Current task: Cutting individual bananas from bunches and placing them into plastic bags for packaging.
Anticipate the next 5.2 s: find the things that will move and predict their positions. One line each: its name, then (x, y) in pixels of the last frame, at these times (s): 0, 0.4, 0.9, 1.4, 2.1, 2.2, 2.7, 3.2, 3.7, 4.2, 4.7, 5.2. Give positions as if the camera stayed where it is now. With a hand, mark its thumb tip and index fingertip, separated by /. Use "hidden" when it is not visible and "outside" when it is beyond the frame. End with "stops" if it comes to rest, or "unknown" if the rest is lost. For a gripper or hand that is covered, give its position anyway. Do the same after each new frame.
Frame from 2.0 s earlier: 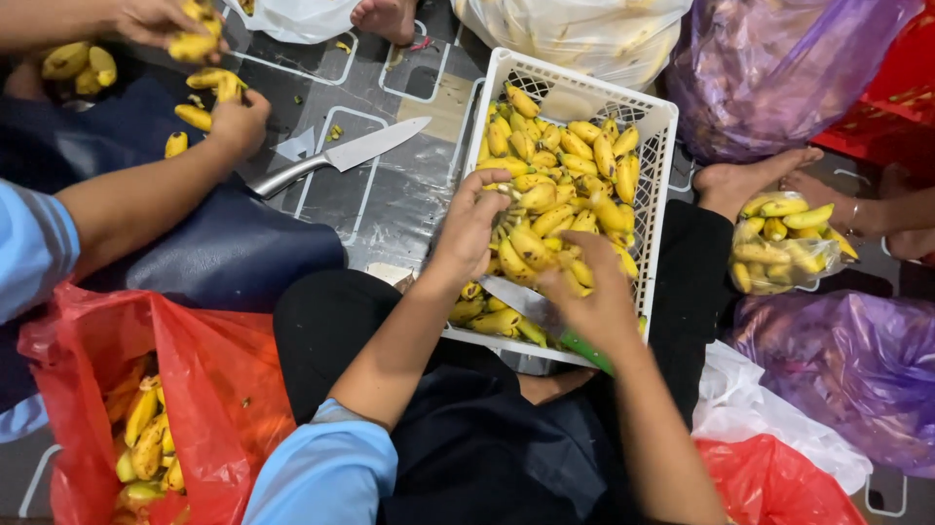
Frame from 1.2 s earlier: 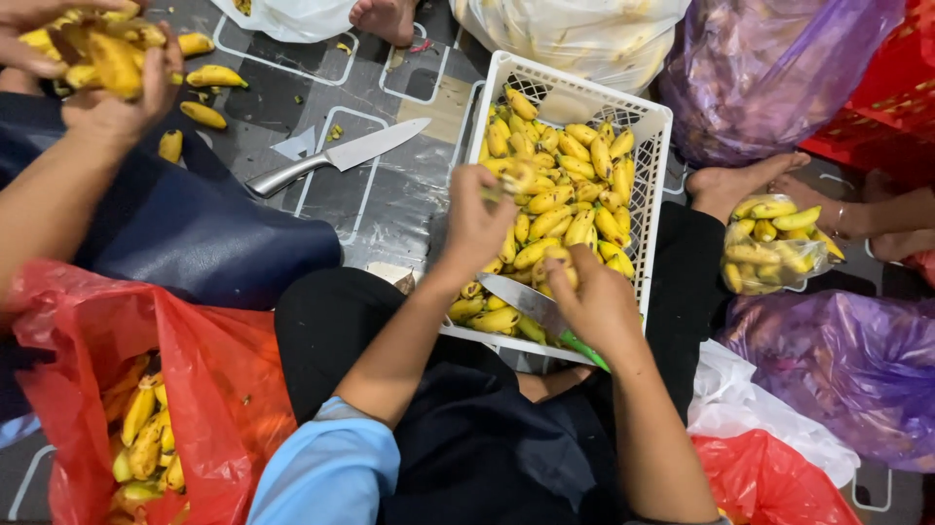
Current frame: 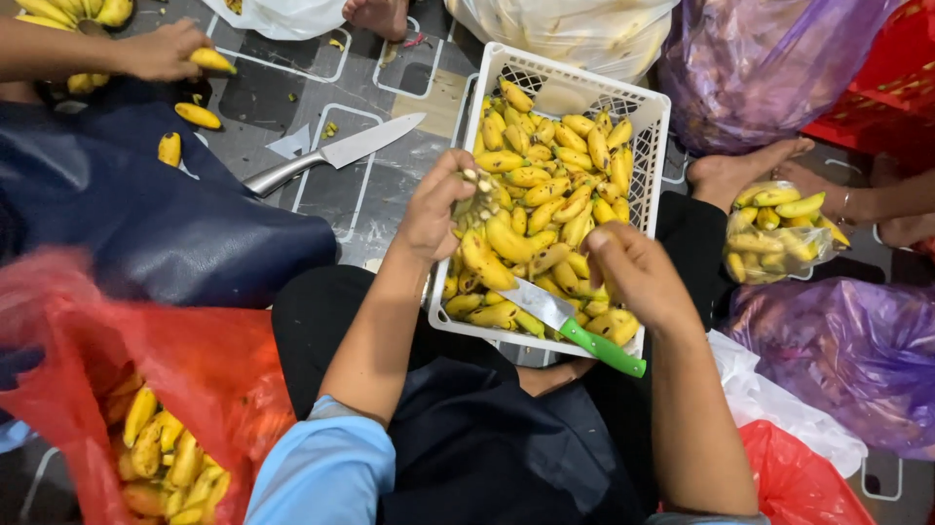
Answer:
small banana bunch with stalk: (482, 211) (516, 236) (536, 263) (476, 200) (622, 420) (693, 460) outside outside hidden hidden hidden hidden
red plastic bag: (801, 478) (801, 478) (801, 478) (801, 478) (801, 478) (801, 478) (801, 478) (801, 478) (801, 478) (801, 478) outside outside
left hand: (474, 190)/(473, 177) (512, 216)/(505, 193) (535, 248)/(538, 226) (474, 189)/(467, 171) (611, 414)/(607, 379) (683, 460)/(677, 419) (664, 491)/(680, 477) outside outside outside outside outside
right hand: (596, 238)/(582, 248) (504, 287)/(516, 251) (502, 288)/(512, 278) (608, 208)/(618, 207) (608, 455)/(638, 383) (665, 477)/(698, 425) outside outside outside outside outside outside

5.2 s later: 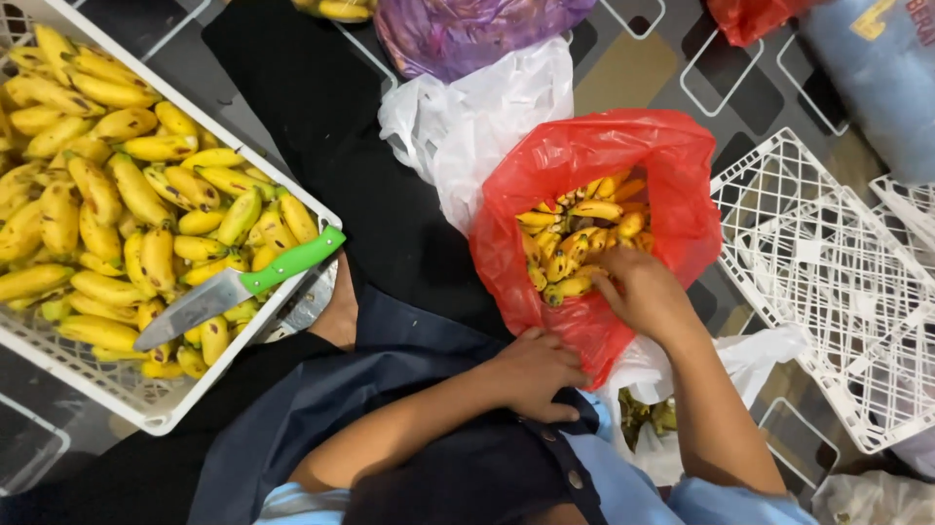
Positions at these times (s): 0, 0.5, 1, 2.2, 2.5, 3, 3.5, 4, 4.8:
large yellow-green banana bunch: (574, 262) (571, 254) (592, 241) (479, 288) (427, 354) (189, 376) (10, 319) outside outside
red plastic bag: (596, 233) (591, 237) (605, 237) (483, 190) stops
left hand: (578, 417)/(586, 388) (571, 414)/(584, 380) (567, 407)/(581, 374) (466, 302)/(487, 259) (410, 329)/(439, 303) (242, 352)/(282, 312) (46, 325)/(102, 276) outside outside
right hand: (592, 284)/(589, 267) (557, 309)/(549, 275) (610, 274)/(612, 234) (501, 297)/(508, 262) (480, 398)/(449, 354) (403, 335)/(374, 314) (285, 349)/(266, 333) outside (28, 322)/(25, 294)

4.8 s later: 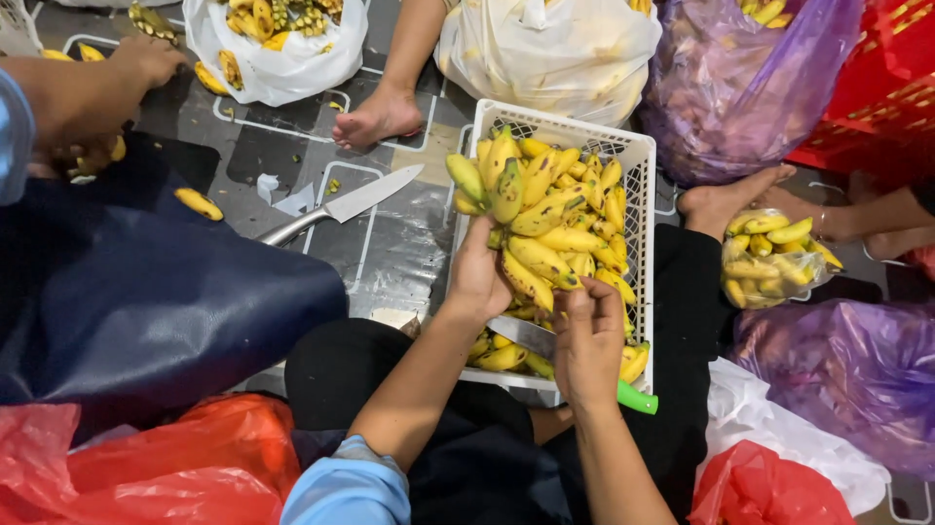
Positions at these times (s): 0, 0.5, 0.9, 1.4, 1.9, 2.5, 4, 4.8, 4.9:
green-handled knife: (555, 350) (555, 350) (555, 350) (583, 364) (627, 322) (640, 248) (653, 389) stops
large yellow-green banana bunch: (519, 222) (517, 221) (511, 207) (523, 245) (546, 258) (559, 282) (534, 360) stops
single small banana: hidden hidden hidden hidden hidden hidden (389, 400) (170, 524) hidden
left hand: (500, 207)/(522, 192) (512, 223)/(493, 213) (524, 244)/(502, 225) (494, 277)/(498, 242) (529, 266)/(530, 269) (541, 309)/(538, 301) (415, 429)/(387, 388) outside outside
right hand: (575, 296)/(581, 281) (573, 305)/(586, 287) (565, 343)/(584, 322) (597, 401)/(601, 359) (626, 386)/(631, 366) (589, 283)/(613, 269) (595, 417)/(608, 403) stops

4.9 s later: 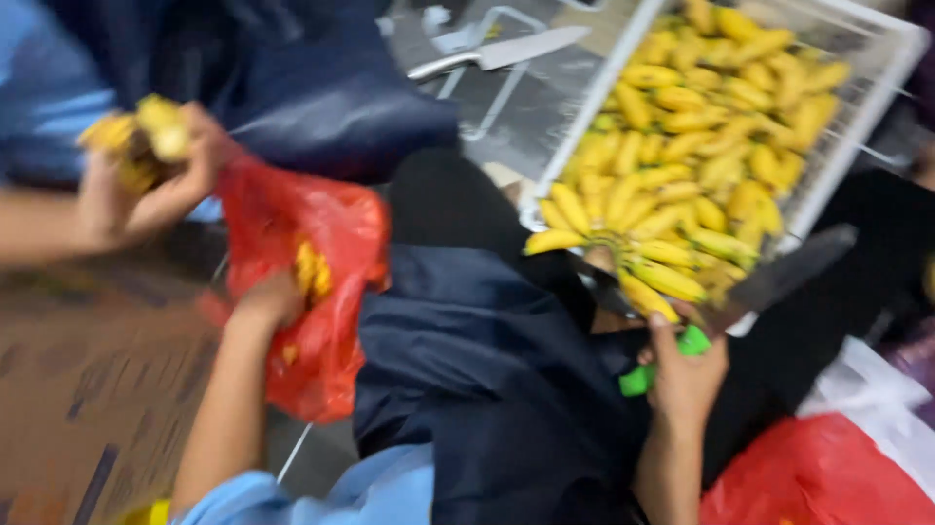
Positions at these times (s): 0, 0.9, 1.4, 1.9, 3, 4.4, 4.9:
green-handled knife: (738, 309) (721, 317) (721, 313) (727, 315) (723, 313) (733, 262) (789, 205)
large yellow-green banana bunch: (617, 245) (617, 245) (617, 245) (617, 245) (617, 245) (662, 187) (688, 167)
single yellow banana: hidden hidden (607, 228) (720, 119) (769, 103) hidden hidden
left hand: (305, 293)/(292, 264) (682, 238)/(685, 213) (588, 238)/(590, 218) (684, 151)/(690, 109) (755, 139)/(754, 83) (651, 197)/(664, 164) (655, 165)/(674, 148)
right hand: (656, 315)/(676, 308) (657, 315)/(675, 307) (662, 316)/(677, 307) (666, 314)/(678, 313) (667, 313)/(676, 309) (695, 285)/(730, 269) (731, 273)/(788, 246)

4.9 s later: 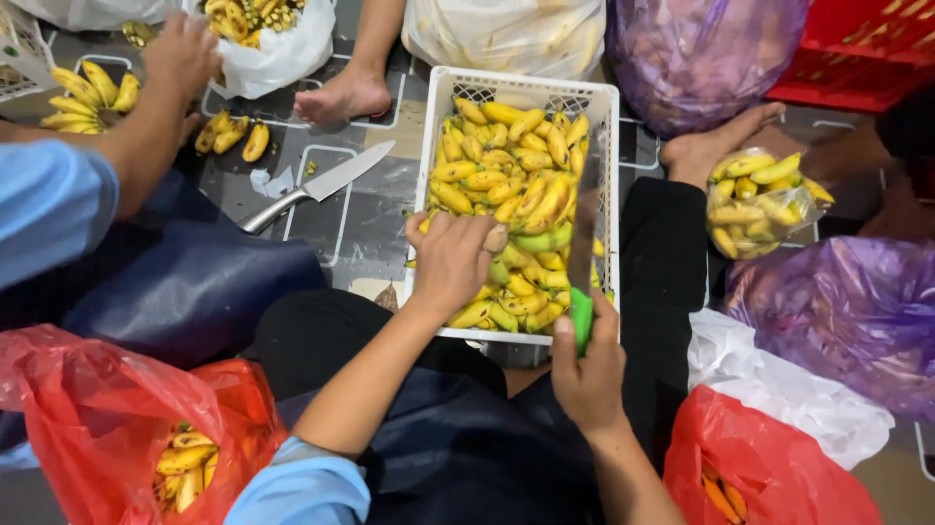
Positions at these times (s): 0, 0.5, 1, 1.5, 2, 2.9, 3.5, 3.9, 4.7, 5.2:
green-handled knife: (583, 251) (594, 217) (525, 219) (515, 212) (637, 167) (600, 195) (595, 181) (534, 223) (682, 177) (655, 194)
large yellow-green banana bunch: (514, 230) (520, 212) (500, 226) (510, 216) (508, 222) (524, 215) (523, 226) (518, 236) (510, 243) (504, 252)
left hand: (485, 242)/(492, 225) (495, 228)/(501, 207) (482, 235)/(482, 212) (479, 234)/(479, 217) (478, 238)/(473, 221) (527, 261)/(492, 204) (514, 254)/(497, 219) (514, 252)/(496, 221) (498, 258)/(480, 233) (485, 280)/(465, 251)
right hand: (570, 319)/(598, 280) (584, 274)/(605, 237) (536, 249)/(528, 246) (519, 260)/(528, 256) (549, 265)/(557, 259) (535, 230)/(571, 221) (575, 247)/(603, 221) (538, 280)/(561, 250) (589, 287)/(624, 266) (582, 293)/(604, 272)

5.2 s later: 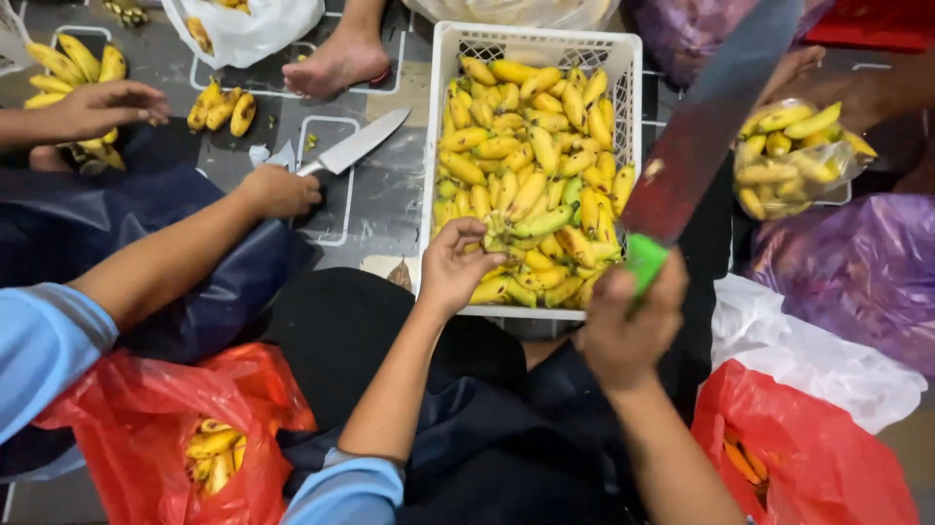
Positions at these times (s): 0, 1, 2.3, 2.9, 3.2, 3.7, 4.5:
green-handled knife: (690, 168) (590, 222) (549, 159) (574, 111) (515, 157) (602, 147) (598, 155)
large yellow-green banana bunch: (520, 230) (513, 215) (531, 226) (502, 211) (500, 220) (501, 226) (512, 256)
left hand: (502, 262)/(479, 232) (476, 200)/(456, 202) (520, 213)/(511, 173) (457, 183)/(450, 174) (485, 193)/(468, 180) (472, 196)/(470, 180) (492, 217)/(502, 216)
right hand: (609, 276)/(631, 253) (581, 309)/(599, 269) (600, 234)/(597, 210) (567, 190)/(588, 172) (501, 239)/(536, 206) (592, 209)/(601, 191) (552, 222)/(571, 206)

